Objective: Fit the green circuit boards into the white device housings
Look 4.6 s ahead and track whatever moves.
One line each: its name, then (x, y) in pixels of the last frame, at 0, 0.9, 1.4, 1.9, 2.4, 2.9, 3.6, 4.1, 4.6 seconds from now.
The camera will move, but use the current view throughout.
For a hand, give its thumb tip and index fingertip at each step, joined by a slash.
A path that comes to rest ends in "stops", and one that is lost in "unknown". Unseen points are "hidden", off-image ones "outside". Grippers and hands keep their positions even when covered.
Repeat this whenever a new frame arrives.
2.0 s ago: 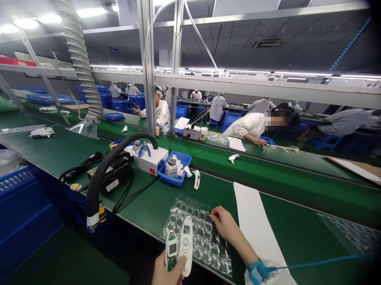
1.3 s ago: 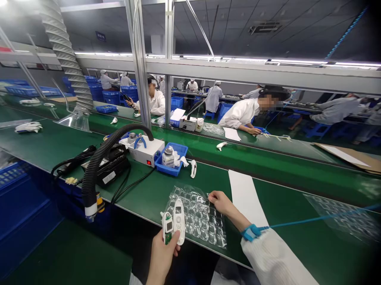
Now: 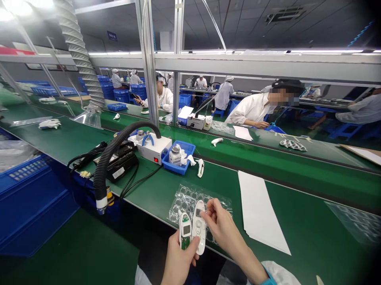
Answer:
white housing with green circuit board: (185, 230) (99, 238) (104, 253) (103, 252) (95, 245) (87, 247) (112, 261) (117, 259) (132, 243)
white front cover with window: (199, 226) (150, 231) (134, 232) (119, 232) (106, 233) (97, 235) (151, 237) hidden hidden
left hand: (199, 234)/(196, 238) (87, 228)/(108, 229) (93, 237)/(115, 237) (91, 237)/(114, 236) (85, 233)/(105, 235) (78, 233)/(98, 237) (104, 242)/(125, 240) (107, 241)/(128, 241) (132, 234)/(141, 230)
right hand: (203, 212)/(207, 213) (147, 222)/(147, 228) unknown

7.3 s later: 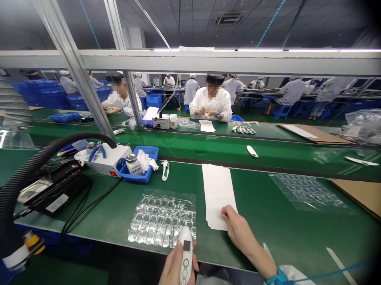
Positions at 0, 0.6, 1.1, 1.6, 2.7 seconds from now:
white housing with green circuit board: (183, 253) (177, 261) (176, 262) (176, 262) (181, 227)
white front cover with window: (186, 256) (180, 262) (178, 263) (179, 263) (183, 228)
left hand: (180, 239)/(195, 245) (170, 236)/(190, 253) (170, 238)/(190, 257) (169, 239)/(189, 259) (174, 214)/(177, 207)
right hand: (225, 214)/(224, 219) (184, 242)/(186, 256) (180, 240)/(181, 252) (180, 240)/(183, 249) (189, 208)/(184, 210)

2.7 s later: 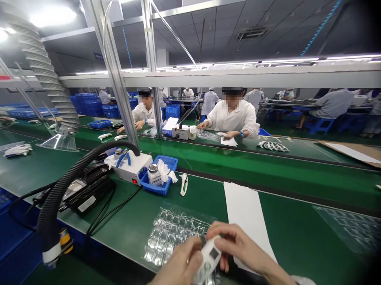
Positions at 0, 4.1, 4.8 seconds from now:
white housing with green circuit board: (205, 260) (186, 149) (186, 149)
white housing with green circuit board: (184, 184) (157, 265) hidden
white front cover with window: hidden (313, 178) (301, 172)
left hand: (197, 241)/(199, 231) (152, 247)/(168, 256) unknown
right hand: (216, 237)/(208, 238) (260, 197)/(258, 195) (312, 174)/(316, 175)

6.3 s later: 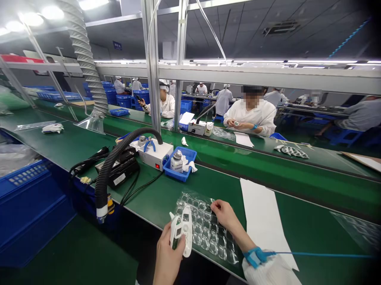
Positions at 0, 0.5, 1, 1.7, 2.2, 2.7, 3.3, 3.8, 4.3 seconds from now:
white housing with green circuit board: (176, 230) (174, 236) (177, 242) (178, 244) (174, 246) (146, 251) (87, 257) (90, 257) (100, 271)
white front cover with window: (187, 230) (185, 238) (190, 243) (190, 245) (184, 246) (143, 249) (63, 254) (67, 257) (89, 267)
small clear plastic lens: (212, 202) (209, 203) (192, 222) (191, 225) (187, 227) hidden hidden hidden hidden
left hand: (187, 233)/(181, 223) (186, 238)/(184, 230) (190, 244)/(187, 231) (188, 246)/(187, 232) (185, 247)/(183, 233) (159, 247)/(156, 241) (78, 246)/(98, 248) (81, 245)/(100, 246) (91, 259)/(112, 250)
right hand: (212, 205)/(213, 210) (211, 201)/(212, 207) (197, 219)/(197, 229) (196, 221)/(197, 231) (190, 228)/(196, 232) (157, 238)/(159, 238) (97, 231)/(98, 248) (103, 232)/(102, 250) (129, 245)/(118, 259)

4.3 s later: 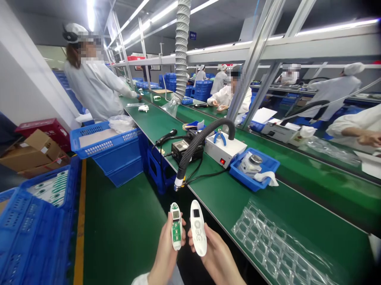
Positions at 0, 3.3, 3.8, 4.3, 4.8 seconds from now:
white housing with green circuit board: (176, 226) hidden outside outside outside
white front cover with window: (198, 227) hidden outside outside outside
right hand: (203, 223)/(192, 227) outside outside outside outside

